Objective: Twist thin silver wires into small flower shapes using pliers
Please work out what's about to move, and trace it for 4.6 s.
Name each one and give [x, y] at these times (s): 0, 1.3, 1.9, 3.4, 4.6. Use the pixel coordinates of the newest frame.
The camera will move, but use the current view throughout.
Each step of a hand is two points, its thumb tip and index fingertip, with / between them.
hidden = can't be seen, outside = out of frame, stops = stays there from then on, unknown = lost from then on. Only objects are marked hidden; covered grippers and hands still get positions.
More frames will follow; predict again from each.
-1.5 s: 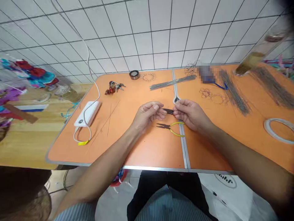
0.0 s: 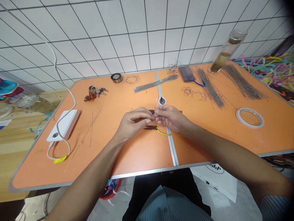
silver wire flower: [187, 91] [185, 92] [187, 87] [168, 96] [152, 106]
curved thin silver wire: [155, 114] [144, 111] [144, 111] [147, 145] [147, 145]
left hand: [153, 121]/[155, 120] [149, 112]/[146, 113] [150, 113]/[147, 114] [152, 116]/[152, 115] [152, 102]/[150, 106]
right hand: [152, 111]/[157, 112] [191, 91]/[190, 92] [190, 82]/[192, 84] [173, 93]/[175, 94] [161, 102]/[162, 100]

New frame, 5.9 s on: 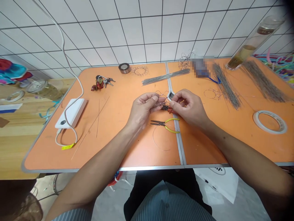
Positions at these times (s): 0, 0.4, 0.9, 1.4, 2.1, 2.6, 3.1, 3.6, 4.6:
left hand: [162, 94]/[158, 97] [163, 95]/[160, 97] [166, 98]/[162, 100] [166, 99]/[161, 101] [168, 100]/[164, 104] [171, 105]/[165, 104] [168, 105]/[162, 105] [168, 104]/[162, 104] [166, 103]/[164, 104]

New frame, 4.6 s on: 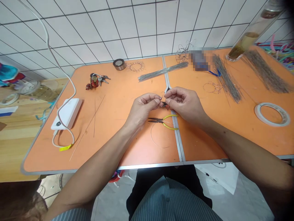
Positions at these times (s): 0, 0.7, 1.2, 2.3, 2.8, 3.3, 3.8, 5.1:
silver wire flower: [163, 99] [161, 102] [162, 100] [161, 105] [161, 105] [163, 101] [163, 97] [149, 95]
left hand: [163, 99]/[161, 100] [162, 98]/[159, 100] [164, 97]/[159, 99] [167, 103]/[161, 104] [164, 103]/[161, 105] [164, 100]/[160, 102] [166, 101]/[161, 103] [147, 91]/[147, 93]
right hand: [166, 102]/[165, 99] [164, 102]/[165, 100] [163, 102]/[167, 100] [165, 103]/[167, 101] [165, 104]/[166, 103] [164, 97]/[167, 101] [165, 97]/[171, 99] [280, 128]/[272, 121]

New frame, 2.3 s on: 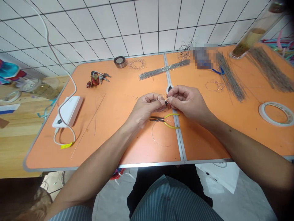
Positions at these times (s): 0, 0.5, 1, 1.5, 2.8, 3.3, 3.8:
silver wire flower: [163, 104] [163, 104] [164, 100] [165, 96] [150, 94] [147, 91] [145, 91]
white tape roll: [277, 114] [277, 114] [277, 114] [277, 114] [283, 116] outside outside
left hand: [169, 102]/[163, 103] [166, 101]/[162, 103] [165, 99]/[161, 101] [168, 99]/[162, 101] [148, 89]/[148, 91] [145, 87]/[145, 88] [143, 87]/[143, 88]
right hand: [166, 101]/[169, 99] [167, 102]/[168, 101] [166, 95]/[169, 99] [167, 95]/[173, 97] [285, 128]/[277, 121] outside outside

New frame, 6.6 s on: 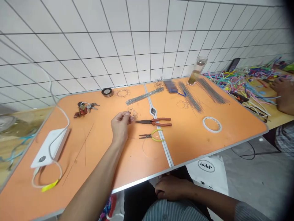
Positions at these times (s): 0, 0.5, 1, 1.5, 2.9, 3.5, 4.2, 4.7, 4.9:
silver wire flower: [132, 114] [135, 114] [142, 117] [144, 117] [143, 115] stops
left hand: [130, 113]/[129, 116] [134, 111]/[133, 114] [140, 114]/[140, 115] [142, 115]/[140, 116] [141, 116]/[140, 114] [143, 118]/[141, 114] stops
right hand: [156, 201]/[156, 202] [146, 103]/[148, 106] [144, 115]/[146, 115] [145, 114]/[147, 115] [143, 114]/[147, 116] [143, 113]/[147, 114] [143, 114]/[147, 115] [145, 117]/[146, 116] [143, 119]/[146, 118]

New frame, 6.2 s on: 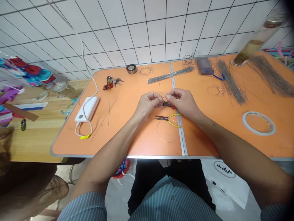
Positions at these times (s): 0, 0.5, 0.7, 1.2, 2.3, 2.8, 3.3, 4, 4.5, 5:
left hand: [165, 99]/[161, 101] [165, 98]/[161, 100] [166, 98]/[161, 100] [164, 98]/[162, 97] [162, 93]/[159, 97] [163, 92]/[162, 98] [163, 95]/[162, 98] [166, 96]/[161, 100] [162, 93]/[159, 97] [164, 98]/[161, 99]
right hand: [165, 97]/[167, 100] [167, 98]/[168, 100] [166, 97]/[169, 99] [165, 95]/[169, 98] [164, 98]/[166, 100] [164, 99]/[166, 102] [165, 98]/[166, 101] [161, 100]/[165, 100] [159, 100]/[164, 99] [163, 93]/[169, 97]

